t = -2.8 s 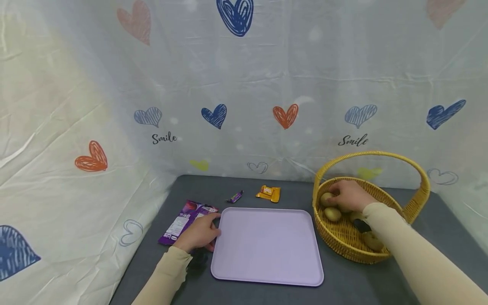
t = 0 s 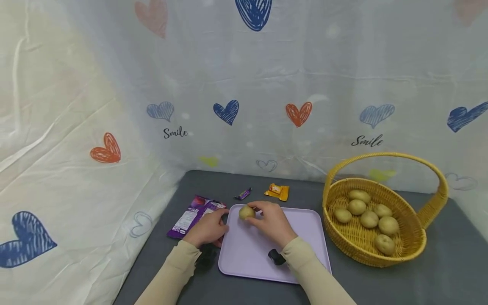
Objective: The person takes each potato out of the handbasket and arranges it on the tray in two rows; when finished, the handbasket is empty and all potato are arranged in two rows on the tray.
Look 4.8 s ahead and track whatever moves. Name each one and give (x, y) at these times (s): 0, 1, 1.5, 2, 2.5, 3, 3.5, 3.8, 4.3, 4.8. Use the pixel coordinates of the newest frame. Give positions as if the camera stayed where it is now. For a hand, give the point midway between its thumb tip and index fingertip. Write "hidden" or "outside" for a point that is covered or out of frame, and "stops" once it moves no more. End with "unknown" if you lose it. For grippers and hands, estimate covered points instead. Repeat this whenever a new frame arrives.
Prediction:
right hand: (245, 213) (238, 213) (238, 216) (238, 218) (238, 218) (237, 219) (271, 219) (320, 209) (363, 189) (362, 191)

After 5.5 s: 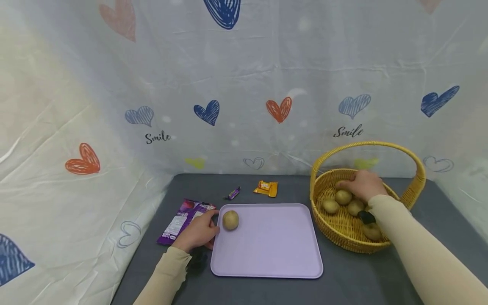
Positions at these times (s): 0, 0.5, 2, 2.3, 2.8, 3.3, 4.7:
oblong yellow potato: (344, 185) (344, 185) (309, 200) (287, 206) (259, 213) (252, 216) (250, 220)
right hand: (346, 187) (344, 187) (309, 200) (285, 208) (257, 214) (249, 217) (249, 219)

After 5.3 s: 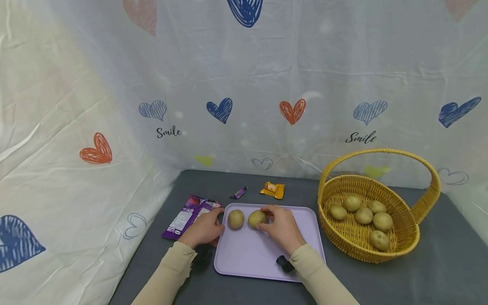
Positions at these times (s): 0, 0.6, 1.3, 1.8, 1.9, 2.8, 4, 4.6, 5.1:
small pale yellow potato: (352, 203) (352, 203) (352, 203) (352, 203) (352, 203) (351, 203) (344, 201) (310, 212) (286, 217)
right hand: (258, 219) (257, 219) (257, 217) (296, 210) (312, 206) (348, 197) (341, 197) (308, 213) (283, 215)

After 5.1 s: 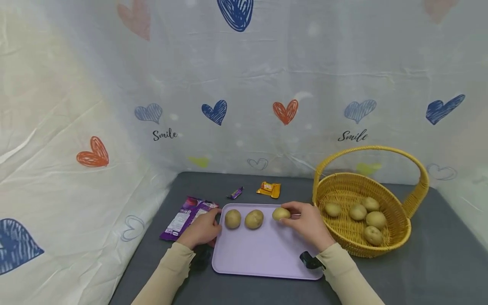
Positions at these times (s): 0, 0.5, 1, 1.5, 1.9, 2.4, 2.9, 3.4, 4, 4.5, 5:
right hand: (279, 214) (273, 215) (274, 217) (273, 218) (274, 218) (274, 216) (275, 216) (332, 209) (373, 214) (369, 218) (370, 219)

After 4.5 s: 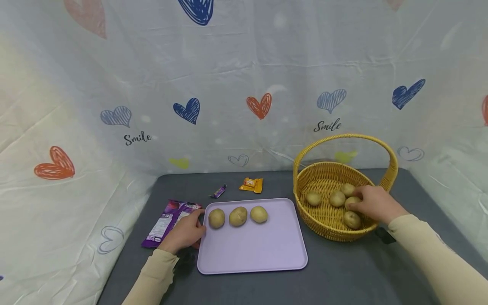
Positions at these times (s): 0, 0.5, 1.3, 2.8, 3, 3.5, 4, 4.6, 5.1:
round yellow potato: (353, 204) (354, 205) (330, 193) (278, 211) stops
right hand: (347, 205) (348, 206) (327, 193) (276, 213) (275, 214) (274, 212) (275, 212) (292, 210) (316, 193)

